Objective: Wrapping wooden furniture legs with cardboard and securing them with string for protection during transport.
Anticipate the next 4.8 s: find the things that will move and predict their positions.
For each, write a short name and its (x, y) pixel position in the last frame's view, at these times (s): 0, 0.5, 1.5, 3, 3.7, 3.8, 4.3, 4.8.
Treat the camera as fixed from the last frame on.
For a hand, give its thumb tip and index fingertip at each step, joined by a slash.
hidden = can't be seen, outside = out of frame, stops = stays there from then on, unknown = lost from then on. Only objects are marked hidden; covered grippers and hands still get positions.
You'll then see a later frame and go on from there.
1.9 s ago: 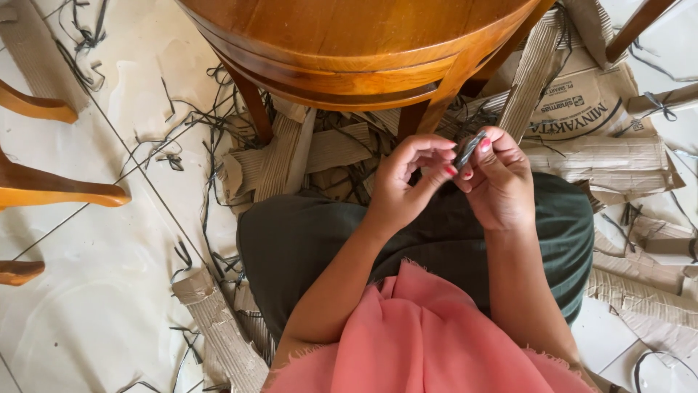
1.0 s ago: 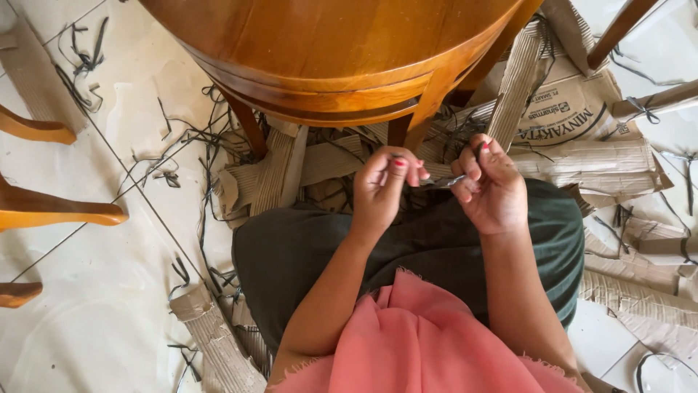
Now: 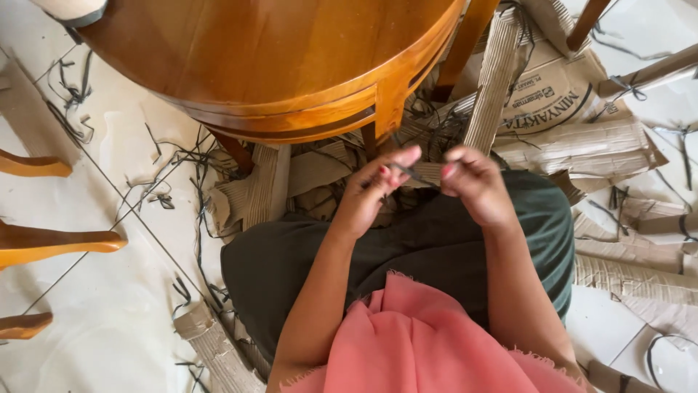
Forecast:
corrugated cardboard strip: (429, 175) (430, 174) (433, 163) (385, 145) (380, 149) stops
black plastic string: (414, 175) (451, 146) (483, 170) hidden hidden hidden hidden hidden
left hand: (390, 164)/(416, 156) (416, 206)/(409, 208) (430, 204)/(401, 145) (394, 164)/(375, 154) (385, 163)/(366, 150) stops
right hand: (446, 171)/(451, 161) (456, 156)/(451, 158) (466, 172)/(464, 171) (390, 199)/(412, 179) (397, 198)/(405, 187) (394, 194)/(403, 186) (395, 190)/(403, 196) (397, 184)/(411, 174)

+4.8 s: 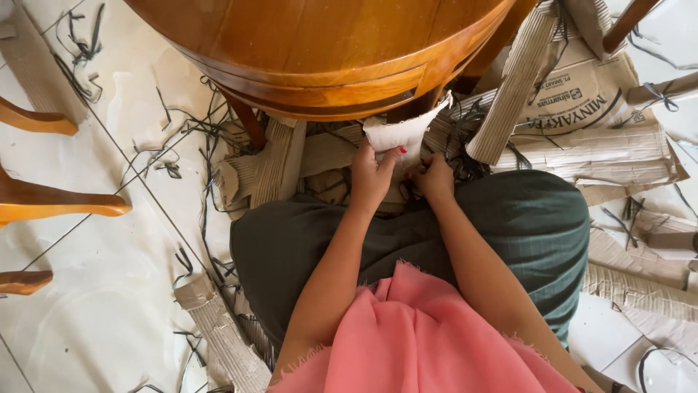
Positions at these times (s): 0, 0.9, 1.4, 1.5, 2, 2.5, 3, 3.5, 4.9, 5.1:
corrugated cardboard strip: (400, 139) (407, 131) (407, 126) (409, 126) (412, 127) (416, 125) (412, 132) (408, 139) (425, 112) (423, 116)
black plastic string: hidden hidden hidden hidden (478, 128) (436, 125) (388, 133) (350, 127) hidden (428, 118)
left hand: (405, 146)/(388, 133) (409, 139)/(391, 122) (395, 131)/(387, 141) (400, 132)/(386, 141) (406, 130)/(387, 141) (404, 131)/(394, 138) (397, 125)/(385, 119) (403, 127)/(382, 86) (418, 148)/(415, 149) (418, 149)/(425, 134)
right hand: (412, 173)/(427, 164) (428, 140)/(443, 120) (401, 129)/(436, 97) (430, 120)/(453, 93) (485, 123)/(482, 110) (444, 127)/(444, 104) (392, 131)/(426, 97) (372, 134)/(384, 82) (415, 122)/(447, 97) (414, 135)/(440, 113)

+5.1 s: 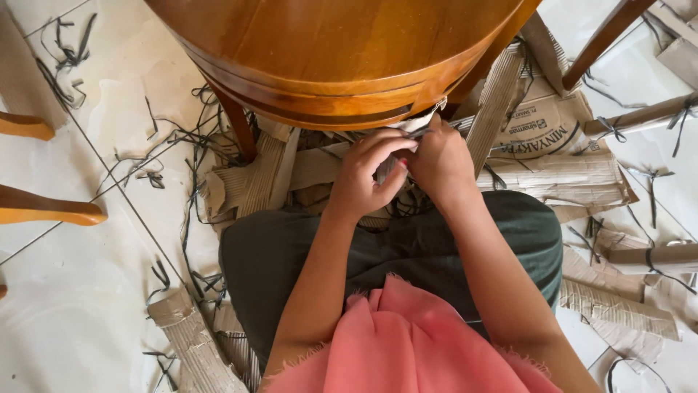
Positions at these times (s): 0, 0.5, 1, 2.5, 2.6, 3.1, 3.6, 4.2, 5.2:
corrugated cardboard strip: (410, 133) (415, 128) (407, 150) (398, 144) stops
black plastic string: (417, 133) (417, 134) (418, 135) (398, 146) (387, 143) (393, 141) (410, 128) (406, 132) (403, 138)
left hand: (410, 158)/(417, 145) (415, 151)/(423, 140) (415, 148)/(426, 144) (391, 145)/(390, 141) (389, 150)/(388, 149) (382, 132)/(384, 137) (379, 126)/(372, 128) (394, 135)/(385, 127) (397, 137)/(405, 144)
right hand: (402, 150)/(426, 131) (419, 165)/(415, 166) (417, 151)/(417, 144) (401, 148)/(401, 145) (399, 144)/(401, 142) (396, 144)/(401, 153) (434, 129)/(439, 142) (430, 130)/(433, 140) (406, 143)/(404, 146)

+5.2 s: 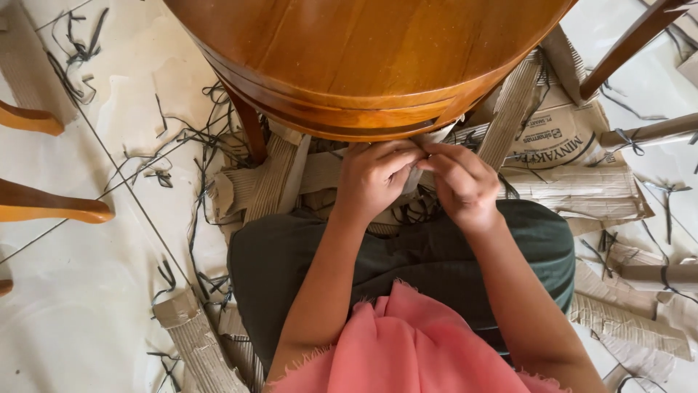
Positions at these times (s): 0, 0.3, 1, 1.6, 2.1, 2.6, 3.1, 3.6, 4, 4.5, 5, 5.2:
black plastic string: hidden hidden hidden hidden hidden hidden hidden (394, 206) (450, 183) (433, 204) (486, 164) (471, 142)
left hand: (415, 150)/(424, 159) (422, 157)/(413, 144) (410, 156)/(402, 139) (416, 158)/(379, 122) (399, 142)/(377, 123) (369, 200)/(369, 190) (361, 200)/(358, 193) (392, 218)/(388, 206) (401, 200)/(408, 215) (396, 197)/(400, 208) (373, 193)/(376, 193) (382, 169)/(370, 148)
right hand: (425, 159)/(423, 161) (420, 140)/(437, 142) (427, 155)/(419, 150) (422, 157)/(417, 157) (438, 148)/(443, 142) (424, 220)/(424, 214) (361, 216)/(382, 220) (399, 192)/(400, 205) (450, 180)/(456, 188) (445, 207)/(440, 203) (515, 172)/(510, 169) (483, 148)/(479, 147)

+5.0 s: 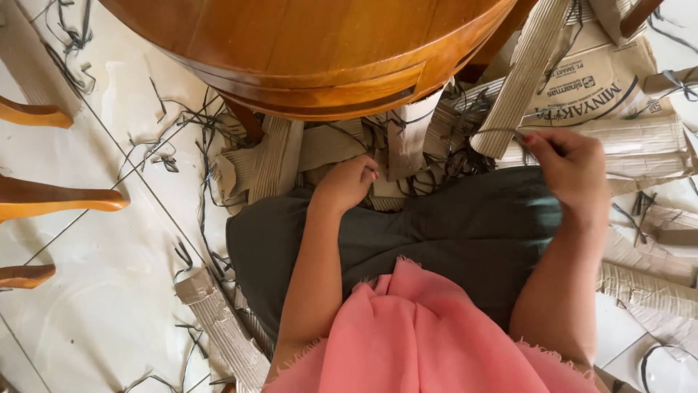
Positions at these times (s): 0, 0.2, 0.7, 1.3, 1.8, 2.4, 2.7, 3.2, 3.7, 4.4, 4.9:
black plastic string: (496, 131) (479, 106) (433, 126) (429, 151) (391, 164) (412, 164) (414, 169) (414, 160) stops
left hand: (371, 172)/(376, 170) (378, 145)/(366, 123) (379, 124)/(377, 108) (360, 126)/(364, 122) (388, 164)/(383, 153) (407, 168)/(403, 170) (406, 167)/(421, 161) (399, 163)/(414, 150) (406, 158)/(403, 147) (403, 165)/(398, 145) (404, 165)/(396, 147)
right hand: (529, 139)/(524, 135) (492, 113)/(488, 112) (438, 124)/(447, 130) (438, 135)/(442, 146) (403, 170)/(402, 169) (409, 182)/(416, 182) (408, 187)/(410, 186) (420, 162)/(418, 152) (415, 154)/(417, 157) (406, 163)/(421, 156) (416, 157)/(422, 158)

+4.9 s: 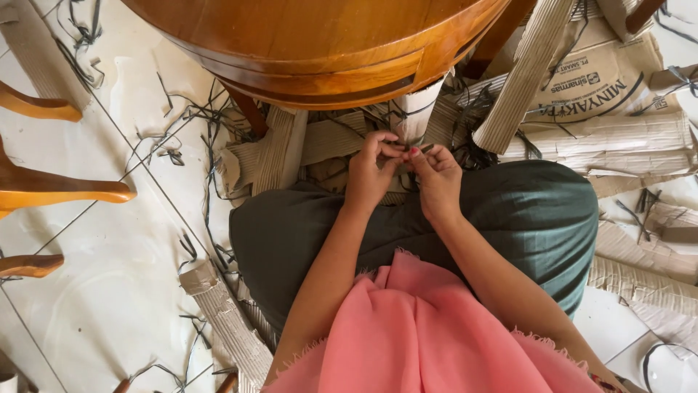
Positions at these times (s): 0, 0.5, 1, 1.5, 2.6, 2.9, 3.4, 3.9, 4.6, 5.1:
black plastic string: (411, 147) (394, 154) (398, 138) (404, 142) (397, 145) (400, 142) (404, 144) (404, 141) (408, 140) (401, 141)
left hand: (402, 158)/(394, 139) (379, 144)/(372, 137) (378, 129)/(360, 126) (392, 138)/(389, 143) (396, 144)/(405, 137) (397, 143)/(402, 139) (398, 146)/(400, 141) (398, 142)/(401, 137) (398, 153)/(402, 139) (393, 149)/(389, 142)
right hand: (414, 149)/(420, 151) (401, 163)/(404, 165) (423, 134)/(421, 147) (422, 139)/(421, 148) (402, 139)/(399, 146) (407, 143)/(399, 142) (401, 148)/(410, 138) (413, 144)/(412, 141) (409, 144)/(409, 142) (410, 142)/(404, 138)

